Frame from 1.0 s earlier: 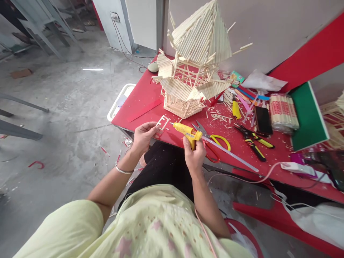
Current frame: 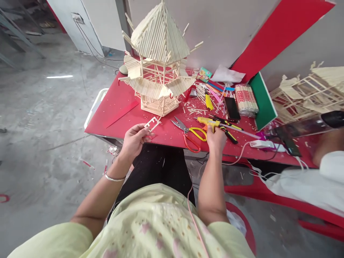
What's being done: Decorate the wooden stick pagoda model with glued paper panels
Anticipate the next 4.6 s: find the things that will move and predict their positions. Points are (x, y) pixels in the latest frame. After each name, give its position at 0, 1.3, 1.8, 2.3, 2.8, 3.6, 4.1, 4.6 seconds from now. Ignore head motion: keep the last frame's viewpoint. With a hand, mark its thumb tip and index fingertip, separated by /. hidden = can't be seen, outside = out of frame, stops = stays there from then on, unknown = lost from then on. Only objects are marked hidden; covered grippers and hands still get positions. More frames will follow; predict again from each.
scissors with red and yellow handles: (189, 133) (166, 148) (155, 143) (156, 143) (160, 143) (160, 144) (161, 144) (165, 143)
small rectangular stick frame: (153, 125) (145, 122) (147, 126) (149, 127) (148, 127) (144, 124) stops
left hand: (149, 128)/(148, 127) (142, 128)/(141, 127) (145, 131)/(143, 131) (148, 133)/(147, 133) (145, 131)/(145, 130) (140, 126)/(140, 125) stops
right hand: (212, 127)/(213, 129) (163, 150)/(161, 144) (151, 140)/(148, 139) (153, 139)/(147, 140) (157, 141)/(151, 141) (157, 141)/(153, 143) (156, 143)/(153, 143) (157, 145)/(159, 141)

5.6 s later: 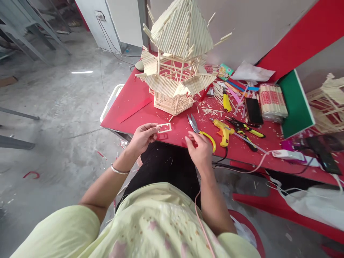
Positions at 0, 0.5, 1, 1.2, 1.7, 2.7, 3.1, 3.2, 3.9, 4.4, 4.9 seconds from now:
yellow hot glue gun: (224, 130) (224, 130) (224, 130) (224, 130) (224, 130) (224, 130) (224, 130) (224, 130) (224, 130) (224, 130) (240, 126)
small rectangular stick frame: (164, 128) (169, 132) (172, 130) (173, 130) (170, 132) (162, 128) (165, 128) (165, 128) (164, 129) (163, 130) (169, 128)
left hand: (161, 127)/(158, 129) (166, 131)/(164, 130) (168, 134)/(168, 135) (169, 137)/(165, 138) (163, 133)/(161, 131) (157, 131)/(156, 129) (160, 131)/(159, 130) (161, 131)/(160, 130) (159, 128)/(159, 129) (158, 130)/(158, 130) (162, 132)/(163, 129)
right hand: (188, 137)/(188, 132) (176, 131)/(176, 126) (179, 129)/(178, 126) (180, 129)/(180, 126) (177, 130)/(178, 127) (168, 129)/(168, 128) (171, 130)/(170, 130) (172, 131)/(171, 130) (193, 138)/(197, 131) (208, 138)/(213, 131) (230, 134)/(231, 133)

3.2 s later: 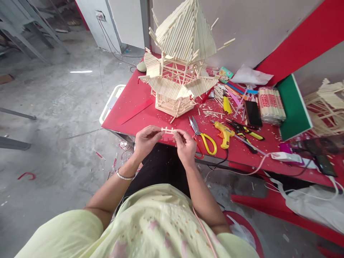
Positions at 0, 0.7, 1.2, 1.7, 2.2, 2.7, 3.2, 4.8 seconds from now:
yellow hot glue gun: (225, 132) (225, 132) (225, 132) (241, 128) (204, 134) (200, 133) (235, 94) (246, 86)
scissors with red and yellow handles: (200, 135) (198, 134) (199, 137) (198, 145) stops
small rectangular stick frame: (168, 130) (167, 131) (166, 132) (172, 130) (168, 129) (166, 130) (175, 131) (151, 111)
left hand: (164, 133)/(162, 132) (162, 130)/(161, 131) (161, 132)/(160, 132) (165, 134)/(166, 131) (158, 133)/(163, 132) (156, 135)/(161, 135) (170, 130)/(169, 128) (150, 111)/(149, 109)
right hand: (174, 133)/(173, 131) (195, 140)/(199, 133) (209, 140)/(215, 133) (231, 137)/(232, 135) (191, 141)/(203, 143) (191, 140)/(199, 142) (222, 99)/(227, 100) (233, 89)/(235, 97)

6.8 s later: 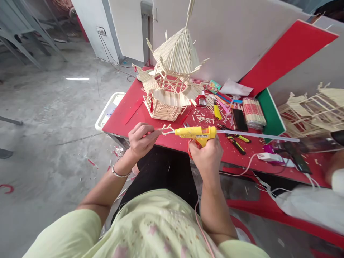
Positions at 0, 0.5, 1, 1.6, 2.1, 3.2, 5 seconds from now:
left hand: (157, 133)/(162, 133) (155, 133)/(161, 133) (157, 134)/(163, 133) (156, 134)/(161, 133) (158, 135)/(163, 134) (158, 137)/(164, 135) (166, 131)/(164, 130)

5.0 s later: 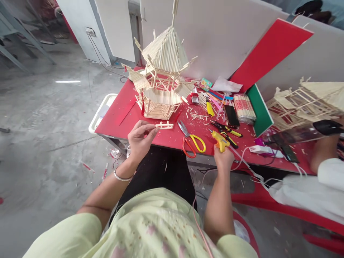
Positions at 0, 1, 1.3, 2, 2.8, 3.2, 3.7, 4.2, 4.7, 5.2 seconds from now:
small rectangular stick frame: (164, 126) (165, 123) (165, 122) (166, 126) (168, 126) (169, 123) (172, 87) (167, 82) stops
left hand: (159, 129)/(156, 128) (161, 123)/(160, 129) (162, 123)/(160, 128) (164, 125)/(164, 129) (151, 105)/(150, 102) (156, 100)/(156, 102) (158, 84)/(155, 88) (166, 87)/(157, 87) (164, 84)/(157, 88) (164, 84)/(157, 89)

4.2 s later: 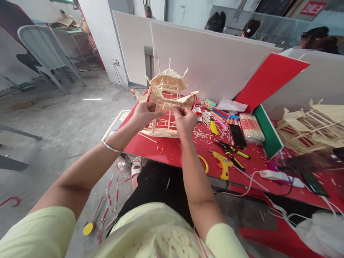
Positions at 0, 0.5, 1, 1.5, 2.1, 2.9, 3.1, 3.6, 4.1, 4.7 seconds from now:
left hand: (167, 112)/(161, 111) (166, 110)/(160, 112) (165, 110)/(160, 113) (162, 111)/(159, 114) (161, 111)/(159, 115) (162, 112)/(159, 113) (162, 112)/(159, 113) (162, 112)/(160, 114) (163, 113)/(158, 116) (162, 115)/(157, 118)

